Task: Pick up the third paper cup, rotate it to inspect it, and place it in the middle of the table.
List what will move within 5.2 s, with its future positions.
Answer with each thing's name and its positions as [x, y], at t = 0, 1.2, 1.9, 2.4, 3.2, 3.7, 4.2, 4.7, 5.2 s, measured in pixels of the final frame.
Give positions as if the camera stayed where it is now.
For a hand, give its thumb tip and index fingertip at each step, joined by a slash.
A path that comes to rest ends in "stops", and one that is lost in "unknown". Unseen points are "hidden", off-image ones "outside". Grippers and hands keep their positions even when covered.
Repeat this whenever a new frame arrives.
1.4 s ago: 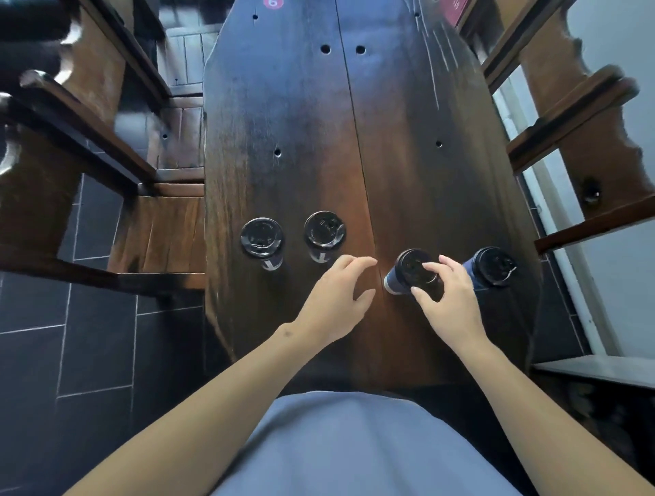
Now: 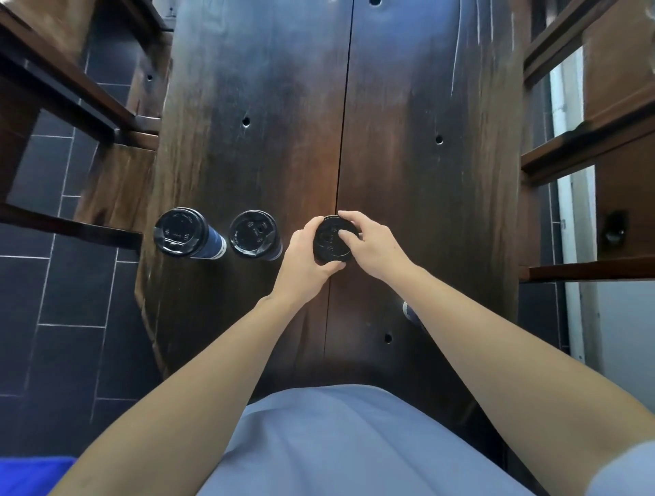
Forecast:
blue paper cup with black lid: [333, 240] [322, 234] [348, 227] [349, 242] [360, 282] stops
left hand: [342, 265]/[325, 220] [328, 257]/[313, 217] [338, 248]/[334, 209] [346, 244]/[345, 198] [314, 305]/[304, 246] [302, 312]/[301, 237] [302, 324]/[300, 235] [299, 312]/[301, 238] [296, 320]/[297, 241]
right hand: [343, 231]/[341, 213] [341, 197]/[335, 221] [351, 254]/[350, 209] [356, 241]/[345, 200] [400, 298]/[399, 240] [415, 306]/[420, 243] [418, 316]/[423, 247] [420, 314]/[421, 248] [413, 319]/[420, 248]

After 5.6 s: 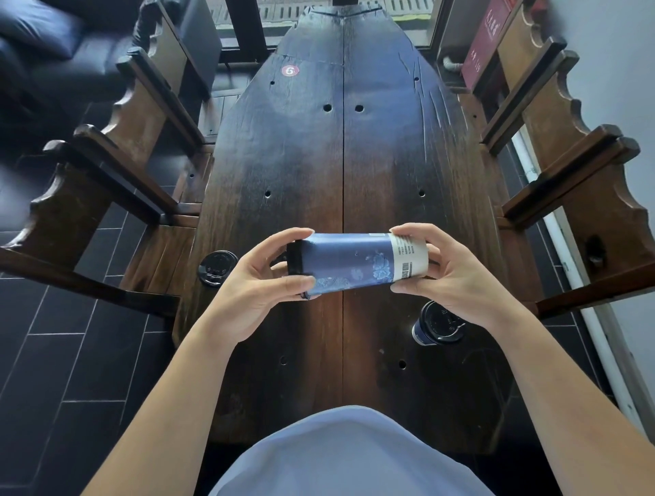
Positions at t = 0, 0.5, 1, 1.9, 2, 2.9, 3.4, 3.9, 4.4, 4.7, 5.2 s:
left hand: [310, 281]/[310, 235] [317, 285]/[314, 229] [317, 286]/[314, 232] [321, 283]/[317, 230] [321, 283]/[316, 226] [317, 279]/[310, 223] [316, 280]/[308, 227] [312, 275]/[305, 221] [317, 279]/[309, 221] [318, 269]/[307, 219] [305, 244]/[302, 201]
right hand: [394, 291]/[392, 236] [399, 285]/[401, 227] [400, 285]/[399, 228] [400, 282]/[399, 229] [402, 279]/[403, 226] [409, 276]/[408, 222] [404, 279]/[403, 225] [401, 275]/[399, 230] [408, 270]/[403, 233] [414, 263]/[405, 229] [394, 302]/[384, 256]

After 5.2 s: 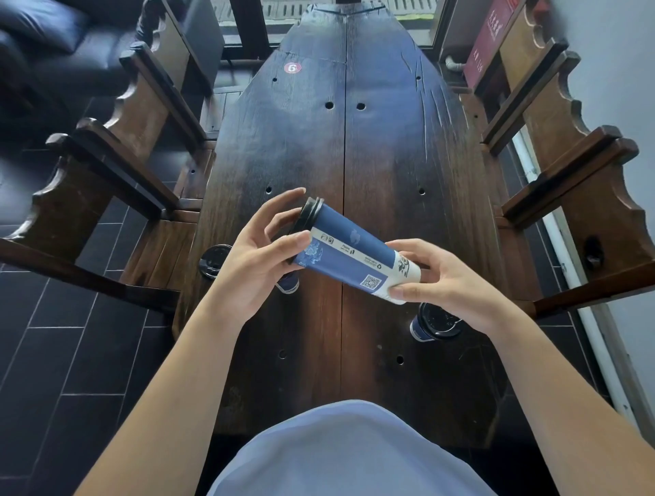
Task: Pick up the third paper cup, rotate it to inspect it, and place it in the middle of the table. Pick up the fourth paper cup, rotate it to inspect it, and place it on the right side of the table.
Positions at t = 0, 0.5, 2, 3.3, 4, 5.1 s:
blue paper cup with black lid: [353, 253] [355, 248] [354, 254] [340, 260] [344, 254] [344, 254]
blue paper cup with black lid: [436, 322] [436, 322] [436, 322] [436, 322] [436, 322] [398, 268]
left hand: [305, 235]/[303, 194] [336, 213]/[335, 200] [354, 268]/[343, 225] [333, 282]/[329, 248] [392, 290]/[388, 259] [394, 288]/[384, 252]
right hand: [392, 294]/[384, 250] [345, 320]/[350, 263] [364, 260]/[362, 225] [344, 279]/[348, 248] [430, 304]/[437, 276] [401, 283]/[398, 248]

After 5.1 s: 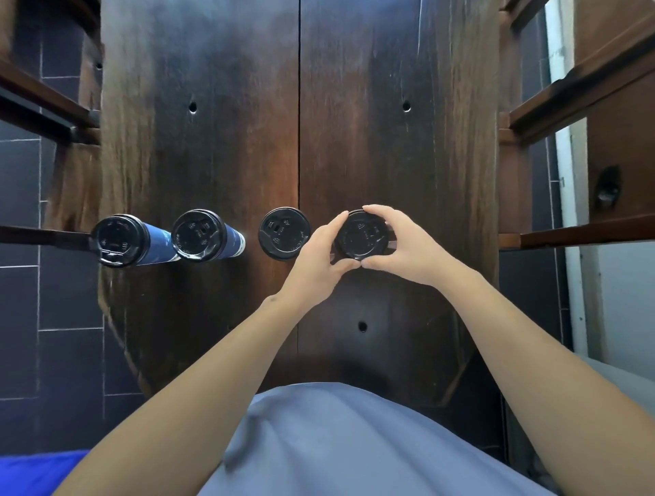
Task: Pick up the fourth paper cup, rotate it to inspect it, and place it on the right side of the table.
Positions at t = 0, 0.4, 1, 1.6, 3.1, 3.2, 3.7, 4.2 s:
blue paper cup with black lid: [362, 236] [360, 221] [353, 230] [350, 239] [364, 296] [365, 301] [355, 344] [310, 389]
left hand: [354, 265]/[344, 215] [351, 246]/[336, 201] [364, 251]/[351, 208] [357, 258]/[344, 215] [353, 333]/[357, 261] [346, 341]/[339, 264] [294, 399]/[283, 302] [230, 434]/[217, 318]
right hand: [362, 261]/[362, 211] [363, 210]/[354, 196] [363, 182]/[365, 207] [359, 193]/[359, 212] [369, 326]/[357, 249] [384, 332]/[375, 261] [399, 366]/[388, 303] [402, 451]/[397, 337]

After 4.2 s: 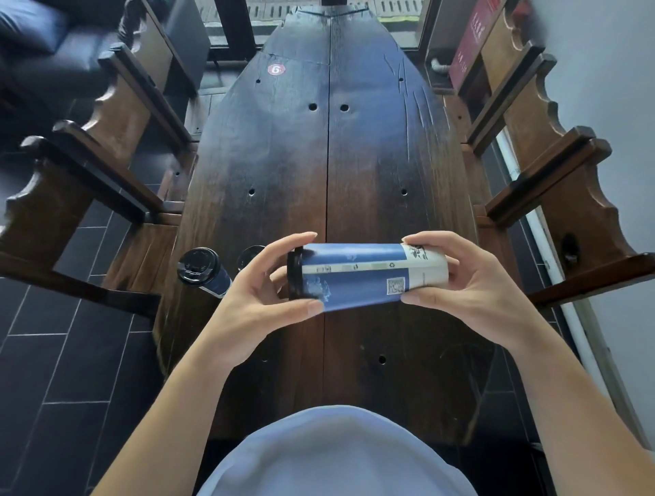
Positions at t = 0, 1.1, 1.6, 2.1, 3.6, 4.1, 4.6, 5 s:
blue paper cup with black lid: [364, 273] [315, 275] [305, 266] [312, 270] [324, 263] stops
left hand: [317, 303]/[313, 239] [259, 310]/[255, 235] [249, 302]/[245, 227] [259, 314]/[257, 240] [267, 300]/[267, 236] [266, 296]/[264, 227] [267, 292]/[260, 222] [266, 287]/[259, 217]
right hand: [419, 294]/[410, 239] [365, 299]/[365, 246] [354, 296]/[357, 232] [363, 299]/[368, 233] [372, 292]/[375, 227] [374, 294]/[378, 225] [375, 289]/[381, 222] [375, 291]/[383, 222]

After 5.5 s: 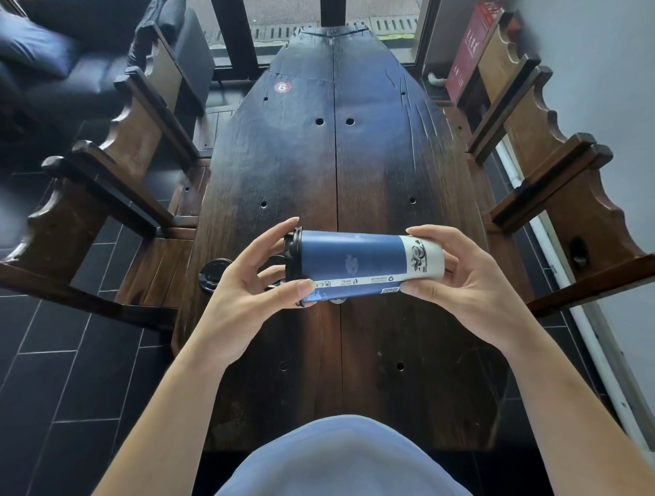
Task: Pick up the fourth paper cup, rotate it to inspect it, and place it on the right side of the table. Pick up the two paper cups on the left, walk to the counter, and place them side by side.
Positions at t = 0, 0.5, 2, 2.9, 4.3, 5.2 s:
blue paper cup with black lid: [361, 264] [351, 269] [424, 254] [400, 271] [393, 274] [393, 274]
left hand: [308, 279]/[292, 217] [329, 220]/[325, 188] [427, 259]/[411, 218] [400, 290]/[391, 255] [281, 334]/[271, 308] [220, 310]/[223, 279]
right hand: [407, 288]/[409, 234] [350, 340]/[355, 286] [440, 249]/[437, 215] [405, 285]/[407, 257] [329, 336]/[330, 314] [280, 304]/[283, 274]

